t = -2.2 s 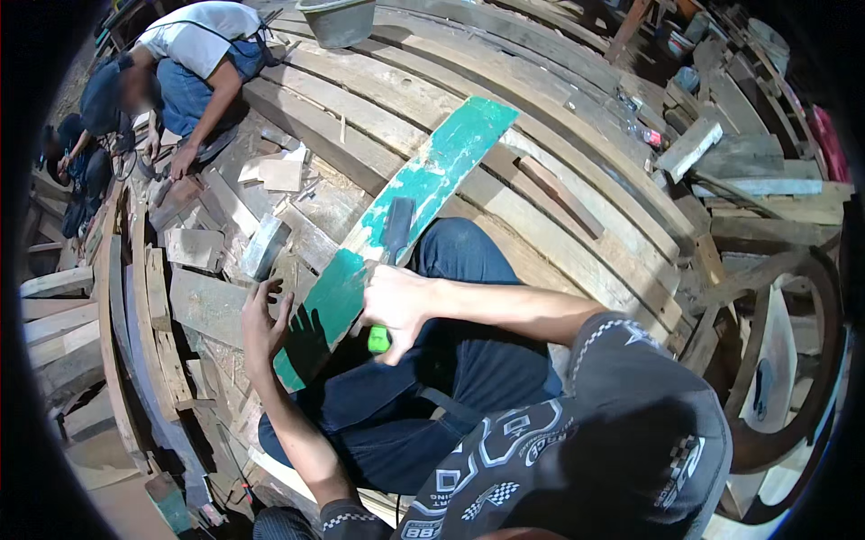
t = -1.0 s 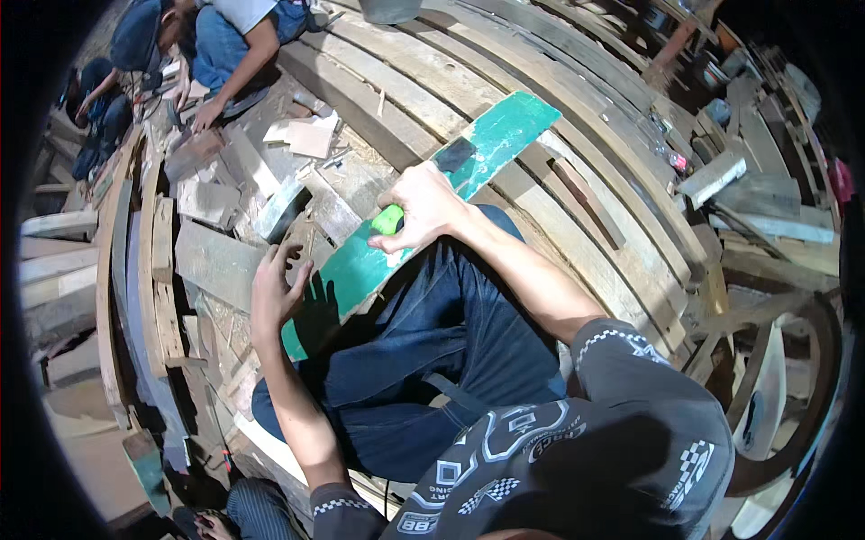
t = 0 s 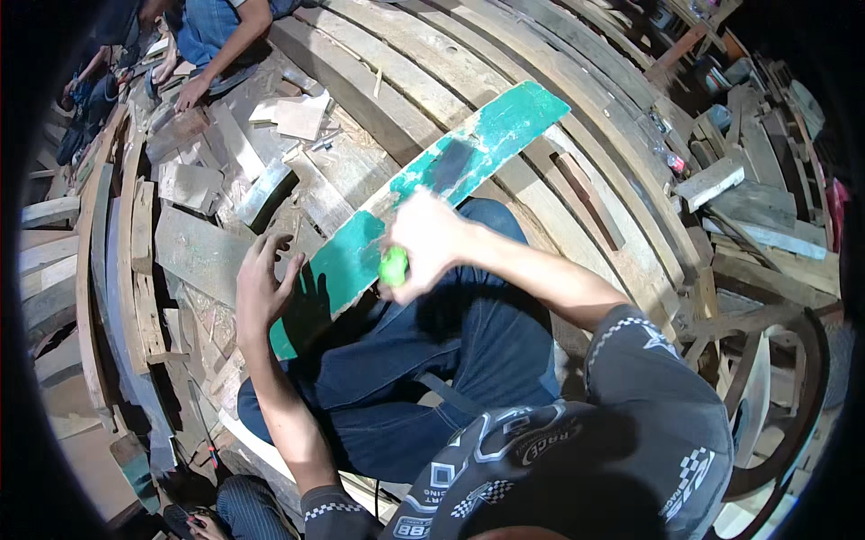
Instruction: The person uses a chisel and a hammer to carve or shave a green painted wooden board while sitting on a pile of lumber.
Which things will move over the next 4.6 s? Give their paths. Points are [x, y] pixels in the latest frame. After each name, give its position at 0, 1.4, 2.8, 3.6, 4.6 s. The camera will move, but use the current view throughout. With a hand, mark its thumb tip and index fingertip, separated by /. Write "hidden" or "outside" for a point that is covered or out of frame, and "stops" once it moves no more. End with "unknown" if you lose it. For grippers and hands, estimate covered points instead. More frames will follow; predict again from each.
chisel with green and black handle: [422, 212] [402, 228] [362, 226] [358, 226] [322, 309]
left hand: [296, 256]/[285, 237] [299, 259]/[286, 243] [301, 260]/[289, 243] [315, 266]/[305, 248] [392, 186]/[390, 179]
right hand: [394, 286]/[407, 253] [380, 283]/[390, 250] [353, 315]/[361, 271] [345, 329]/[353, 278] [346, 341]/[330, 313]

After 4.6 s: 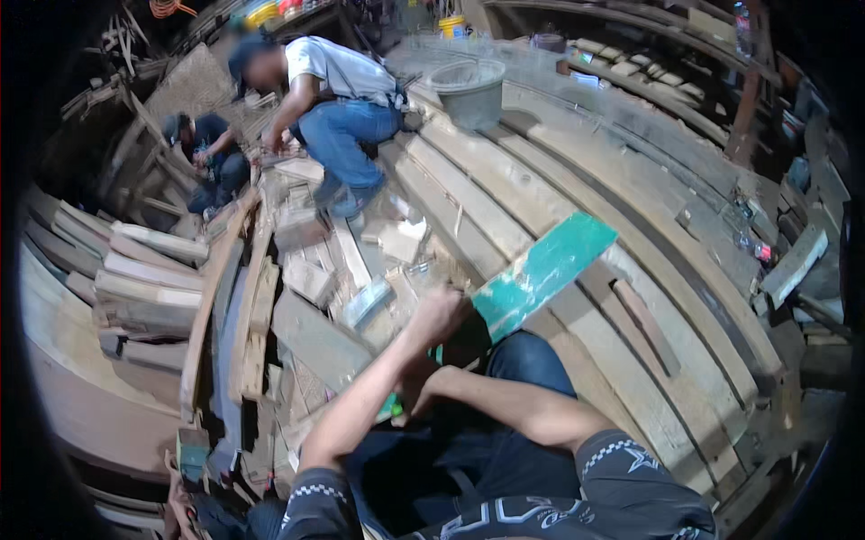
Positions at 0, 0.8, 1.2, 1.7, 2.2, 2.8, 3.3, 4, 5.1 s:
green painted wooden board: [473, 320] [473, 320] [473, 320] [473, 320] [483, 321] [489, 310] [490, 308] [448, 322] [458, 338]
chisel with green and black handle: [393, 401] [417, 347] [411, 351] [421, 354] hidden hidden hidden [398, 363] [429, 351]
left hand: [464, 314]/[464, 308] [272, 206]/[271, 185] [274, 341]/[271, 338] [373, 306]/[371, 293] [513, 275]/[510, 263] [511, 274]/[511, 269] [515, 270]/[511, 264] [528, 281]/[528, 272] [311, 287]/[287, 254]
right hand: [404, 428]/[401, 406] [400, 418]/[409, 385] [395, 427]/[398, 394] [402, 429]/[402, 399] [378, 418]/[363, 404] [356, 396]/[349, 392] [358, 391]/[352, 389] [374, 412]/[382, 410] [413, 428]/[419, 388]

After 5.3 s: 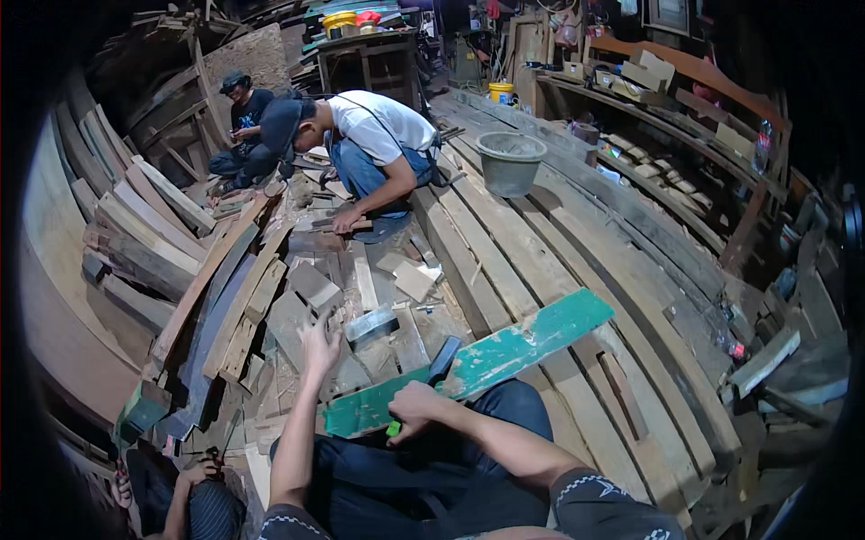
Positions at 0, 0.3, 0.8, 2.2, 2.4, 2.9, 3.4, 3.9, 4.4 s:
chisel with green and black handle: [424, 385] [425, 389] [408, 401] [408, 401] [408, 401] [408, 401] [408, 401] [405, 396] [416, 394]
left hand: [341, 332]/[329, 307] [375, 342]/[362, 344] [431, 393]/[416, 364] [413, 375]/[400, 354] [415, 372]/[404, 351] [410, 374]/[398, 355] [422, 372]/[408, 352] [429, 392]/[412, 387] [419, 378]/[411, 377]
right hand: [396, 446]/[410, 413] [400, 442]/[399, 420] [542, 490]/[441, 454] [395, 507]/[390, 508] [397, 499]/[396, 503] [396, 490]/[400, 498] [462, 516]/[433, 518] [395, 436]/[433, 441] [443, 429]/[448, 433]

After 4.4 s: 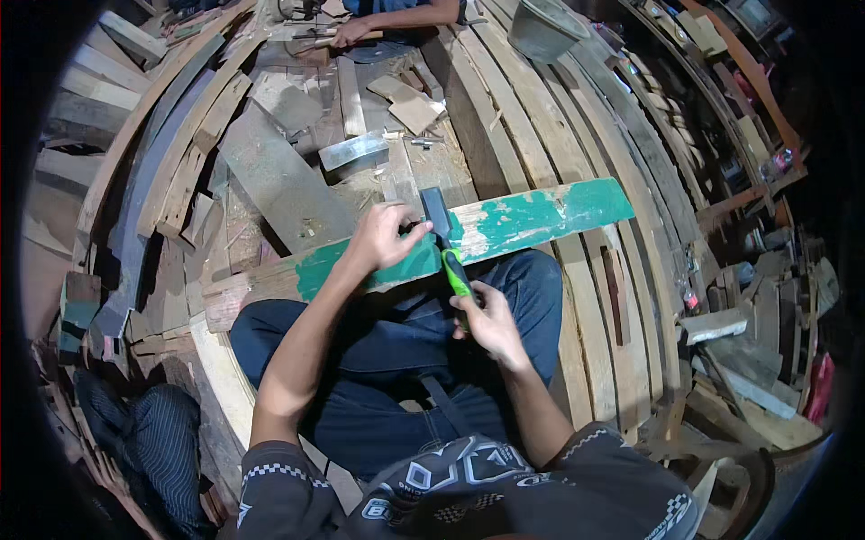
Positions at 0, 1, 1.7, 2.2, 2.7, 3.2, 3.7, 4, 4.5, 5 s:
chisel with green and black handle: [447, 251] [512, 296] [498, 288] [488, 295] [475, 291] [467, 298] [470, 296] [470, 298] [466, 297] [456, 299]
left hand: [429, 228]/[413, 224] [435, 272]/[421, 207] [448, 273]/[464, 214] [447, 270]/[480, 232] [449, 273]/[479, 231] [448, 273]/[479, 234] [448, 274]/[480, 232] [444, 276]/[476, 227] [451, 275]/[455, 204] [445, 274]/[451, 203]
right hand: [452, 295]/[452, 301] [523, 342]/[533, 296] [500, 342]/[512, 295] [478, 379]/[478, 318] [446, 372]/[454, 347] [429, 382]/[451, 357] [434, 378]/[456, 355] [440, 378]/[459, 354] [434, 382]/[454, 357] [416, 381]/[437, 355]

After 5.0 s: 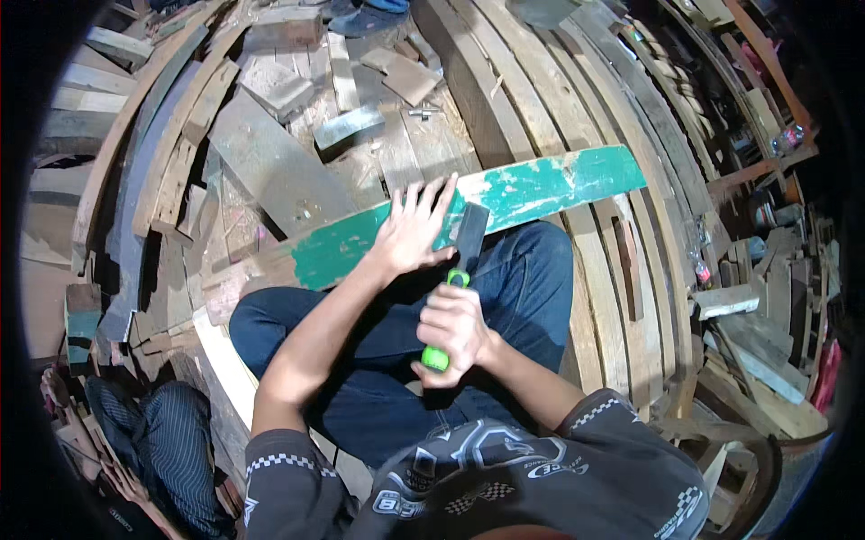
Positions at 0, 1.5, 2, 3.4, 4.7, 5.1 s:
green painted wooden board: [427, 216] [425, 211] [431, 212] [385, 231] [463, 206] [463, 206]
chisel with green and black handle: [457, 279] [451, 231] [506, 212] [449, 185] [420, 185] [420, 193]
left hand: [450, 249]/[451, 174] [442, 217]/[446, 167] [441, 245]/[445, 167] [459, 243]/[442, 169] [283, 150]/[341, 137] [314, 159]/[362, 145]
right hand: [420, 366]/[441, 338] [391, 265]/[416, 254] [445, 237]/[469, 230] [410, 170]/[439, 167] [334, 231]/[367, 195] [370, 230]/[385, 200]

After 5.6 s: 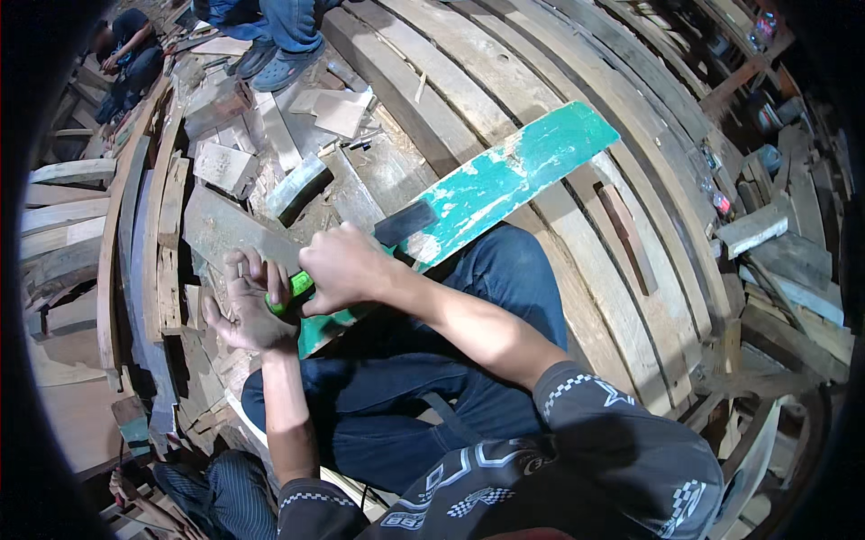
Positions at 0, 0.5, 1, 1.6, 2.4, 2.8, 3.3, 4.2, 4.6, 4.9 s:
chisel with green and black handle: [351, 252] [347, 265] [363, 253] [361, 242] [359, 243] [375, 225] [376, 241] [408, 215] [382, 237] [384, 244]
left hand: [201, 296]/[241, 249] [217, 301]/[253, 256] [229, 291]/[267, 266] [226, 278]/[266, 270] [222, 278]/[262, 263] [246, 262]/[284, 251] [273, 267]/[292, 259] [298, 227]/[330, 223] [279, 255]/[304, 246] [276, 262]/[299, 254]
right hand: [309, 310]/[329, 272] [327, 297]/[332, 277] [334, 298]/[341, 271] [332, 294]/[340, 261] [329, 296]/[339, 264] [347, 277]/[352, 251] [349, 287]/[357, 256] [380, 255]/[375, 223] [355, 284]/[360, 254] [350, 292]/[357, 260]

